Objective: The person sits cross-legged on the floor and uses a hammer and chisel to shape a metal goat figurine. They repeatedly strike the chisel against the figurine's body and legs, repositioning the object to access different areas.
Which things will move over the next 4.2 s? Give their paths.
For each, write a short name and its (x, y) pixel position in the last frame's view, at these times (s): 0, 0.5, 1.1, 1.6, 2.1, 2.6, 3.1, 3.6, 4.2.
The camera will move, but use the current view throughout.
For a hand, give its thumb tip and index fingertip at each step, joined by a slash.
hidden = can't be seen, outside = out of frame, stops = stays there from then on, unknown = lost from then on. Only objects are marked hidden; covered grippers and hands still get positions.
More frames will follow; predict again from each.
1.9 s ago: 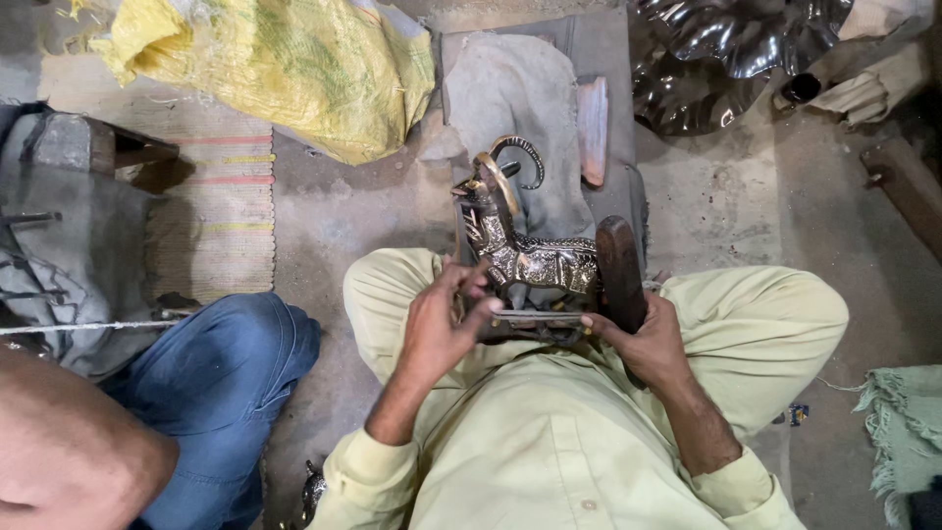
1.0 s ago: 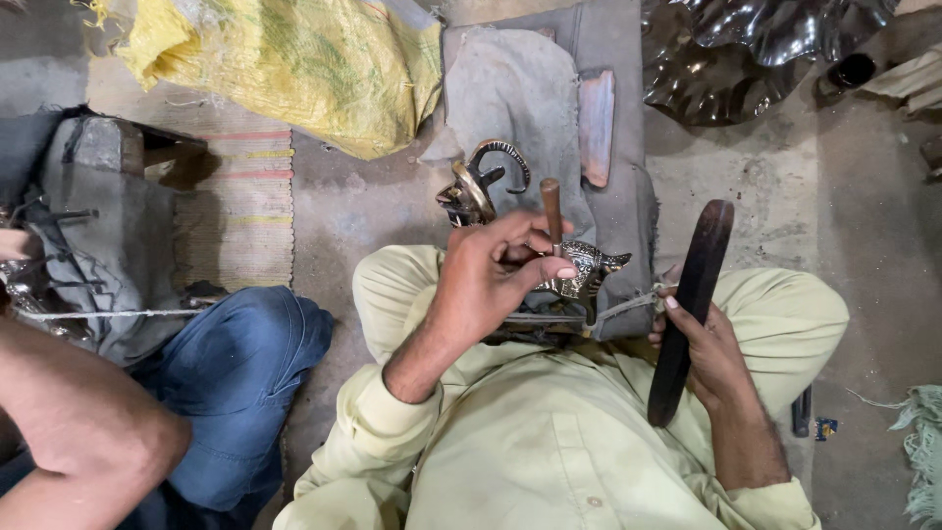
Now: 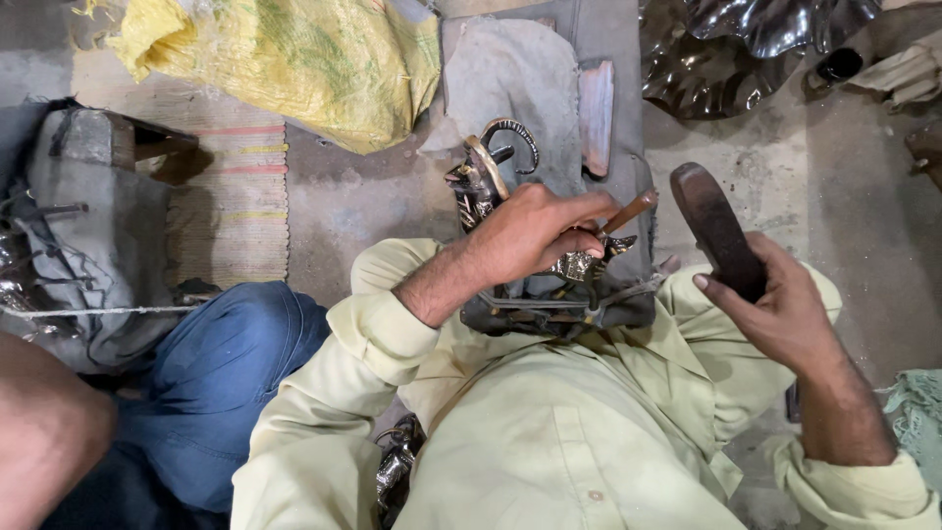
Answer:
small brown chisel: (624, 216) (625, 220) (630, 220) (629, 226) (636, 228) (640, 230) (637, 233) (584, 207) (572, 166)
dark wooden mallet stick: (724, 240) (786, 223) (821, 202) (765, 238) (814, 236) (784, 242) (777, 244) (788, 259) (704, 210)
left hand: (603, 251)/(609, 216) (602, 251)/(607, 223) (605, 250)/(616, 216) (606, 251)/(616, 223) (605, 251)/(623, 224) (603, 250)/(622, 225) (596, 245)/(628, 224) (593, 239)/(585, 209) (584, 207)/(565, 171)
right hand: (701, 285)/(717, 259) (780, 240)/(794, 205) (794, 240)/(830, 205) (798, 257)/(811, 229) (798, 260)/(821, 227) (802, 257)/(820, 235) (801, 267)/(819, 241) (738, 292)/(753, 272) (684, 248)/(684, 217)

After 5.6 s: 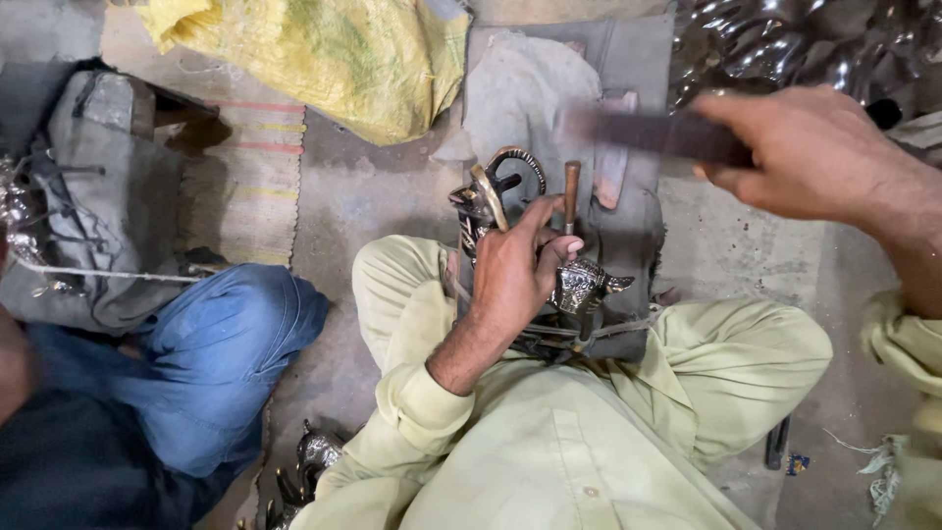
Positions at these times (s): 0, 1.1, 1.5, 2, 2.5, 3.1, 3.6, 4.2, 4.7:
dark wooden mallet stick: (692, 138) (699, 110) (693, 149) (695, 149) (713, 126) (696, 159) (696, 94) (713, 88) (713, 150)
left hand: (576, 238)/(564, 200) (567, 241)/(558, 204) (568, 241)/(557, 204) (568, 243)/(558, 203) (569, 241)/(562, 199) (574, 237)/(553, 210) (578, 238)/(559, 209) (582, 242)/(567, 210) (584, 246)/(562, 219)
right hand: (710, 175)/(707, 135) (716, 152)/(722, 114) (737, 173)/(726, 143) (739, 171)/(730, 138) (732, 170)/(744, 137) (719, 189)/(718, 149) (730, 138)/(722, 92) (742, 134)/(738, 87) (765, 163)/(714, 111)

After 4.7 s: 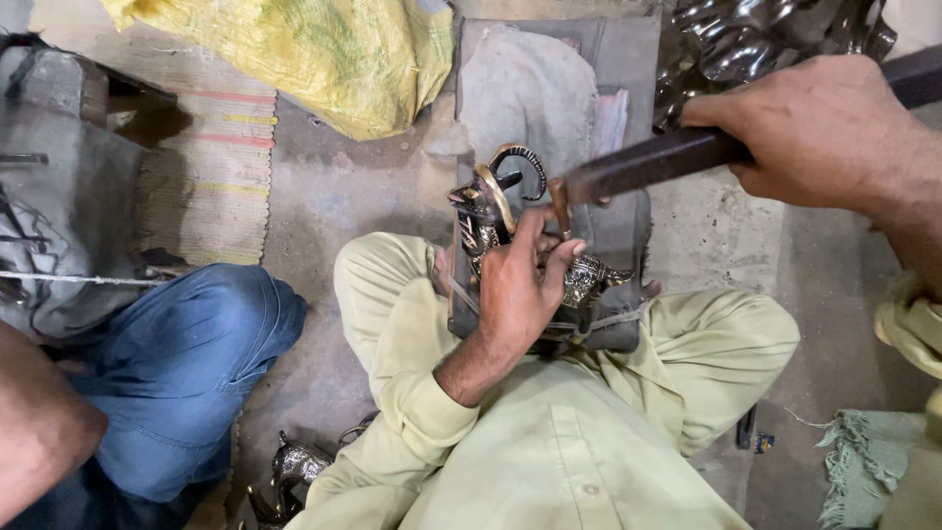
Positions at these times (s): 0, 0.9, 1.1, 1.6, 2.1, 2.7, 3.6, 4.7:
small brown chisel: (562, 212) (571, 206) (572, 207) (572, 214) (568, 217) (572, 216) (556, 229) (580, 223)
dark wooden mallet stick: (695, 149) (693, 105) (698, 119) (699, 151) (702, 115) (699, 119) (700, 165) (698, 166)
left hand: (577, 240)/(556, 214) (584, 240)/(566, 207) (582, 242)/(564, 211) (587, 247)/(566, 223) (586, 250)/(562, 229) (586, 249)/(564, 226) (581, 248)/(555, 225) (592, 249)/(572, 225)
right hand: (742, 161)/(696, 112) (748, 141)/(732, 96) (753, 149)/(721, 101) (761, 172)/(732, 123) (726, 150)/(727, 101) (743, 153)/(727, 103) (758, 175)/(729, 133) (765, 174)/(746, 125)

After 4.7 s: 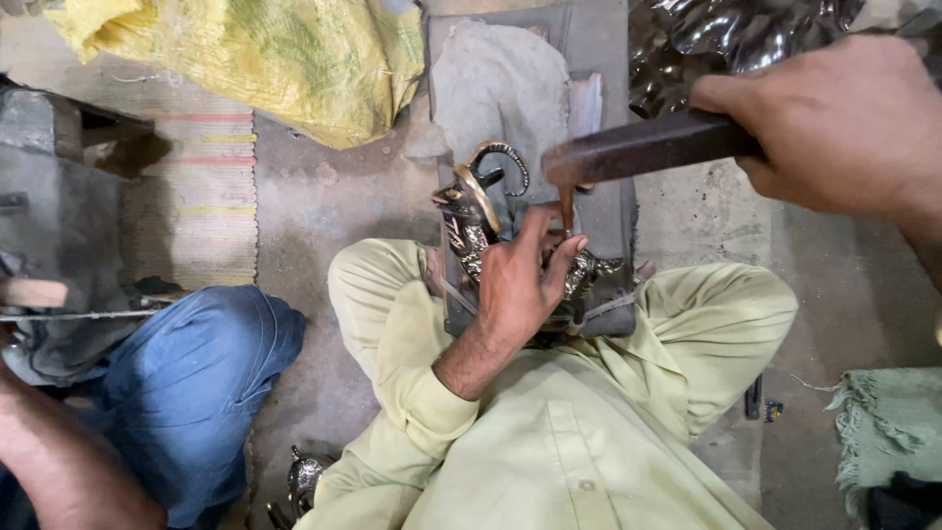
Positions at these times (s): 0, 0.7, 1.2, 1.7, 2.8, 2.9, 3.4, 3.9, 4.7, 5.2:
small brown chisel: (567, 211) (568, 217) (570, 214) (571, 216) (555, 226) (576, 215) (581, 218) (580, 216) (580, 232) (486, 286)
dark wooden mallet stick: (680, 141) (690, 141) (682, 132) (684, 135) (696, 143) (700, 135) (709, 125) (739, 99) (713, 154) (726, 303)
left hand: (581, 236)/(559, 213) (584, 244)/(557, 228) (586, 241)/(555, 229) (584, 242)/(559, 227) (578, 244)/(552, 222) (592, 247)/(562, 232) (588, 246)/(569, 221) (589, 244)/(570, 218) (590, 251)/(572, 228) (517, 291)/(492, 252)
right hand: (747, 143)/(724, 96) (769, 152)/(729, 108) (720, 158)/(713, 117) (741, 145)/(715, 96) (763, 151)/(730, 103) (753, 155)/(731, 106) (739, 140)/(732, 99) (731, 138)/(739, 93) (771, 166)/(753, 116) (687, 308)/(695, 307)

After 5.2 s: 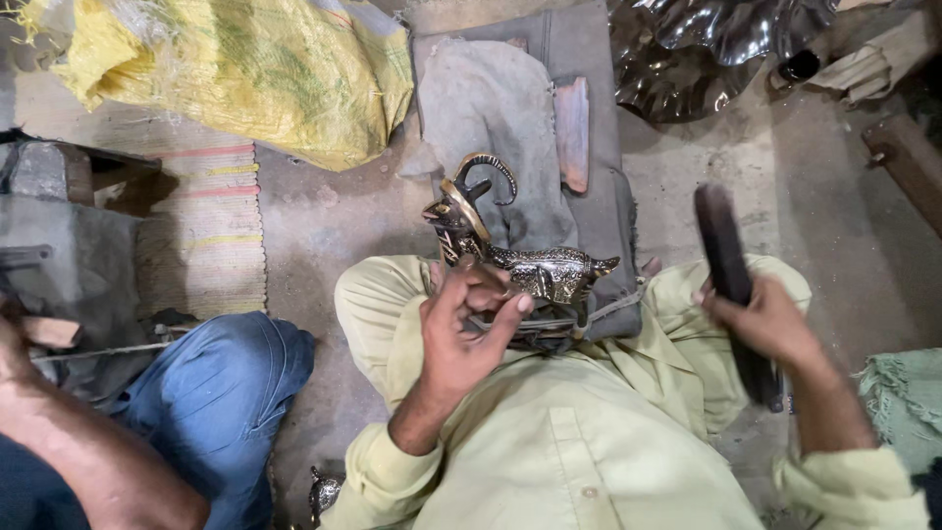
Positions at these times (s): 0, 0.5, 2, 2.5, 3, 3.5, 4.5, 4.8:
small brown chisel: (487, 296) (455, 331) (453, 294) (497, 245) (533, 191) (538, 189) (527, 206) (530, 208)
dark wooden mallet stick: (737, 294) (648, 320) (635, 320) (637, 308) (684, 290) (710, 122) (639, 110) (633, 141)
left hand: (518, 299)/(490, 262) (460, 292)/(466, 276) (450, 300)/(441, 272) (534, 285)/(523, 244) (543, 223)/(524, 189) (544, 224)/(528, 192) (539, 233)/(522, 208) (540, 235)/(515, 224)
right hand: (698, 302)/(706, 300) (636, 299)/(664, 247) (578, 300)/(593, 259) (619, 340)/(662, 290) (691, 318)/(672, 286) (681, 190)/(699, 149) (683, 141)/(678, 101) (678, 144)/(671, 109)

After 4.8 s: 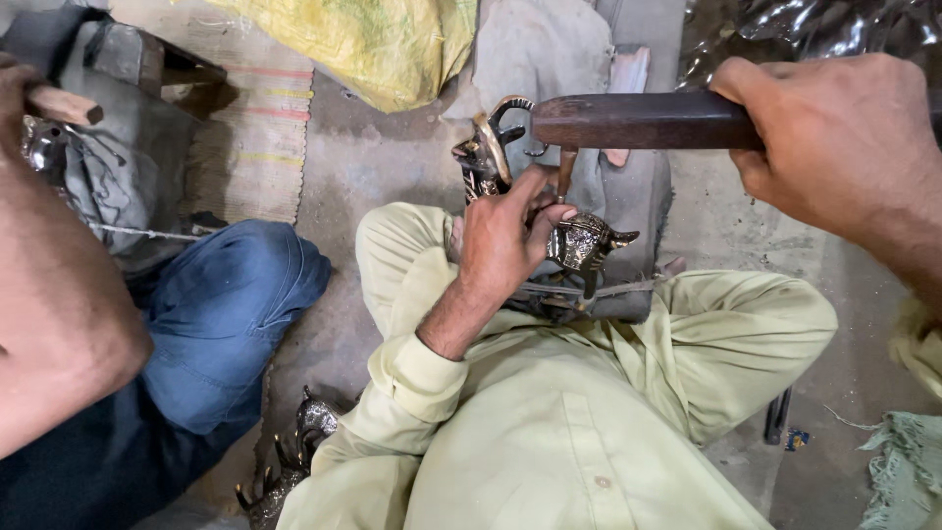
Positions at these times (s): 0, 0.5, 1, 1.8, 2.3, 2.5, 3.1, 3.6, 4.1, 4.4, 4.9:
small brown chisel: (565, 177) (562, 185) (554, 195) (556, 199) (548, 213) (549, 215) (551, 219) (555, 230) (559, 242) hidden hidden
dark wooden mallet stick: (684, 121) (680, 127) (688, 119) (705, 128) (689, 168) (687, 171) (689, 174) (687, 194) (699, 199) (690, 207) (684, 225)
left hand: (569, 206)/(547, 189) (559, 211)/(552, 188) (549, 217)/(553, 184) (555, 218)/(556, 195) (547, 229)/(553, 212) (548, 228)/(551, 213) (539, 232)/(553, 211) (540, 242)/(556, 234) (534, 246)/(559, 239) (538, 245)/(563, 224) (543, 255)/(556, 247)
right hand: (731, 134)/(732, 95) (736, 140)/(741, 103) (739, 147)/(738, 114) (761, 159)/(761, 121) (760, 169)/(754, 138) (758, 173)/(754, 141) (769, 185)/(758, 156) (767, 197)/(760, 161) (774, 201)/(769, 169) (783, 202)/(766, 181) (784, 209)/(766, 185)

